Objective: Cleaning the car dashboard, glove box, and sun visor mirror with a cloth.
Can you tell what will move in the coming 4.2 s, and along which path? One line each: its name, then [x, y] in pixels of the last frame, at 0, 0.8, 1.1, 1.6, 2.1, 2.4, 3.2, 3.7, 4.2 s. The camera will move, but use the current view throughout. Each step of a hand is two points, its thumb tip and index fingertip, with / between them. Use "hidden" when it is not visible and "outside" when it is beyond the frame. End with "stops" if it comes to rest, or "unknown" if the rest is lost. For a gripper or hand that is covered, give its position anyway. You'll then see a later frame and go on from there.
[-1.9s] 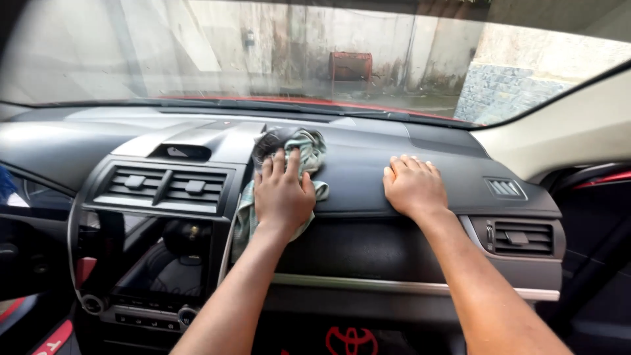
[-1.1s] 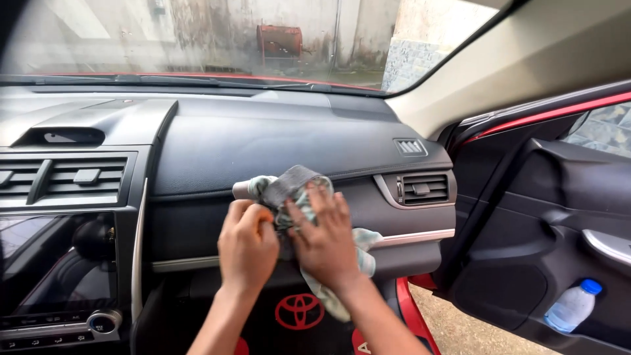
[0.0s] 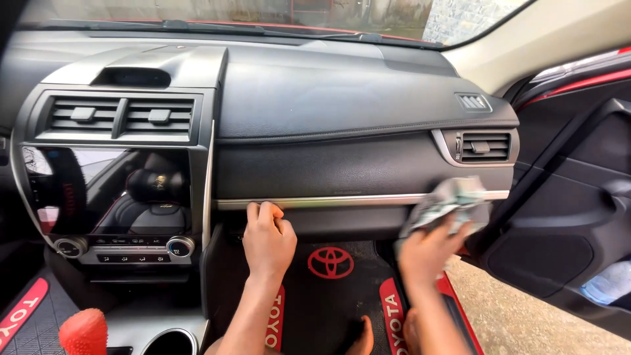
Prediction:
green striped cloth with grey waistband: [449, 207] [396, 223] [368, 226] outside hidden hidden hidden hidden hidden
left hand: [278, 219]/[278, 216] [290, 237]/[288, 237] [286, 217]/[287, 216] unknown
right hand: [425, 225]/[457, 208] [384, 225]/[390, 206] [394, 206]/[396, 187] outside unknown

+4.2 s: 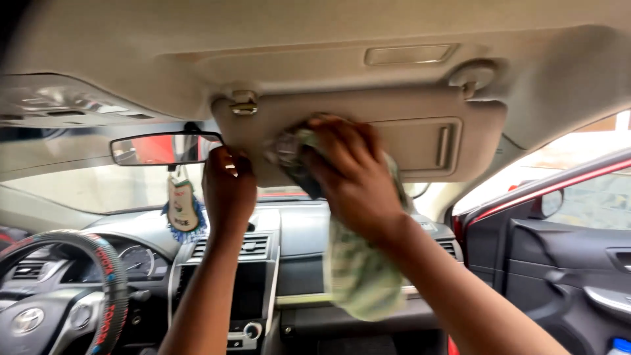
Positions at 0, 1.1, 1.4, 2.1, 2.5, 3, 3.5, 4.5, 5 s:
green striped cloth with grey waistband: [345, 207] [450, 220] [419, 188] [414, 226] [407, 216] [447, 189] [387, 203] [397, 231] [399, 205]
beige sun visor: [360, 136] [357, 141] [347, 143] [348, 145] [347, 141] [348, 144] [339, 146] [346, 139] [342, 144]
left hand: [250, 158]/[243, 149] [338, 152]/[279, 106] [280, 152]/[221, 113] [325, 128]/[303, 101] [311, 120]/[301, 95] [302, 136]/[302, 96] [306, 148]/[309, 99] [314, 148]/[310, 98] [305, 145]/[302, 95]
right hand: [319, 176]/[305, 149] [466, 169]/[479, 129] [422, 170]/[421, 143] [401, 194]/[391, 167] [418, 187]/[410, 156] [446, 135]/[458, 105] [378, 164]/[367, 130] [389, 187]/[375, 167] [411, 177]/[404, 142]

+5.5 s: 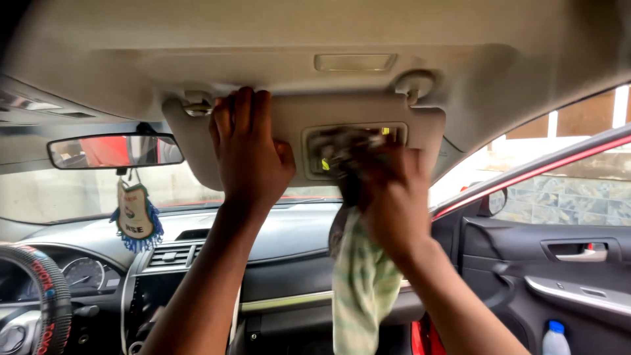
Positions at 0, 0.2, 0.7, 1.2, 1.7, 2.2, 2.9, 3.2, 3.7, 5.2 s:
green striped cloth with grey waistband: [360, 222] [356, 220] [380, 196] [365, 183] [395, 197] [387, 159] [413, 141] [385, 147] [346, 135] [248, 132]
beige sun visor: [304, 141] [302, 140] [301, 142] [320, 138] [320, 138] [316, 140] [317, 128] [310, 137] [330, 142] [348, 147]
left hand: [279, 141]/[264, 92] [276, 143]/[262, 93] [279, 146]/[261, 93] [353, 219]/[354, 202] [327, 209]/[329, 174] [316, 184]/[311, 167] [238, 160]/[251, 158] [226, 170]/[229, 153] [187, 133]/[206, 119] [153, 139]/[214, 131]
right hand: [361, 180]/[351, 149] [345, 187]/[335, 151] [398, 148]/[398, 101] [410, 162]/[391, 101] [392, 196]/[406, 146] [387, 189]/[383, 142] [414, 144]/[440, 97] [379, 156]/[399, 102] [332, 148]/[343, 98] [254, 147]/[218, 123]

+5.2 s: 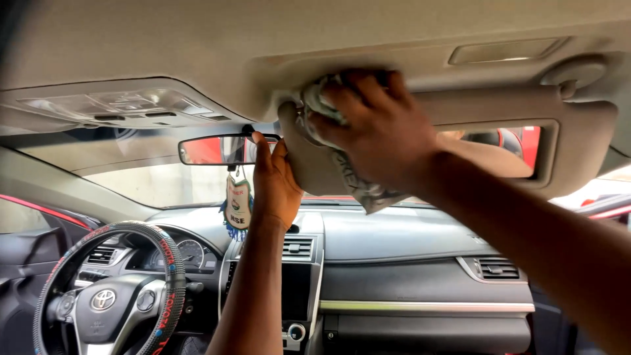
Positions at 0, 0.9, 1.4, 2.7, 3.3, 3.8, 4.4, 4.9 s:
green striped cloth with grey waistband: [340, 128] [560, 145] [366, 106] [358, 123] [302, 110] [559, 137] [500, 145] [493, 137]
beige sun visor: [444, 144] [422, 142] [431, 138] [421, 140] [411, 142] [421, 143] stops
left hand: [253, 136]/[302, 128] [356, 142]/[338, 120] [370, 148]/[326, 80] [371, 144]/[326, 102] [325, 149]/[289, 102] [557, 160]/[576, 98] [484, 179]/[474, 137] [483, 183]/[460, 120]
right hand: [344, 143]/[313, 120] [560, 168]/[556, 117] [557, 149]/[572, 100] [593, 108]/[563, 114] [586, 114]/[562, 119] [588, 123]/[572, 106] [596, 114]/[580, 136] [602, 112]/[581, 125]

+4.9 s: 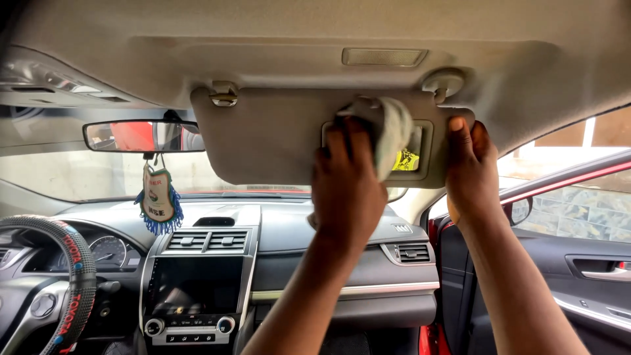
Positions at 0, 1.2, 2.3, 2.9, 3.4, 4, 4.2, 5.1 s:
green striped cloth with grey waistband: [377, 138] [412, 146] [442, 112] [451, 134] [470, 149] [475, 151] [484, 134] [293, 123]
beige sun visor: [328, 138] [316, 137] [300, 136] [303, 135] [305, 135] [299, 137] [301, 135] [345, 145]
beige sliding vanity mirror cover: [328, 149] [328, 149] [328, 149] [315, 148] [314, 147] [345, 152] [320, 152] [320, 152]
left hand: [371, 178]/[350, 121] [393, 179]/[393, 127] [325, 172]/[302, 128] [323, 195]/[312, 151] [355, 201]/[314, 146] [427, 221]/[394, 149] [356, 201]/[364, 183] [198, 137]/[199, 127]
right hand: [460, 122]/[448, 131] [471, 120]/[449, 126] [444, 125]/[476, 79] [448, 145]/[477, 102] [473, 164]/[498, 121] [488, 169]/[513, 119] [486, 161]/[513, 105] [293, 164]/[272, 124]

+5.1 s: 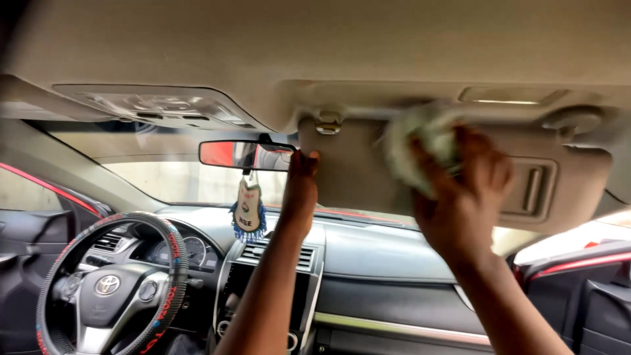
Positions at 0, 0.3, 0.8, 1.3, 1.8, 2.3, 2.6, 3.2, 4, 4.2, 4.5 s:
green striped cloth with grey waistband: [424, 148] [357, 143] [316, 176] [434, 173] [508, 135] [534, 133] [339, 137] [455, 182] [424, 118] [502, 133] [528, 151]
beige sun visor: [449, 170] [461, 168] [461, 168] [449, 167] [413, 164] [424, 163] [434, 165] [420, 166] stops
left hand: [314, 154]/[311, 145] [299, 149]/[319, 140] [278, 156]/[318, 151] [326, 136]/[312, 139] [334, 137]/[300, 130] [355, 143]/[309, 127] [306, 135]/[306, 133] [324, 137]/[299, 137] stops
right hand: [417, 186]/[405, 148] [373, 181]/[343, 149] [333, 206]/[305, 185] [453, 210]/[428, 174] [495, 189]/[508, 128] [508, 178]/[529, 127] [359, 176]/[337, 139] [457, 235]/[439, 182] [439, 155]/[429, 100] [506, 171]/[493, 120] [491, 189]/[515, 139]

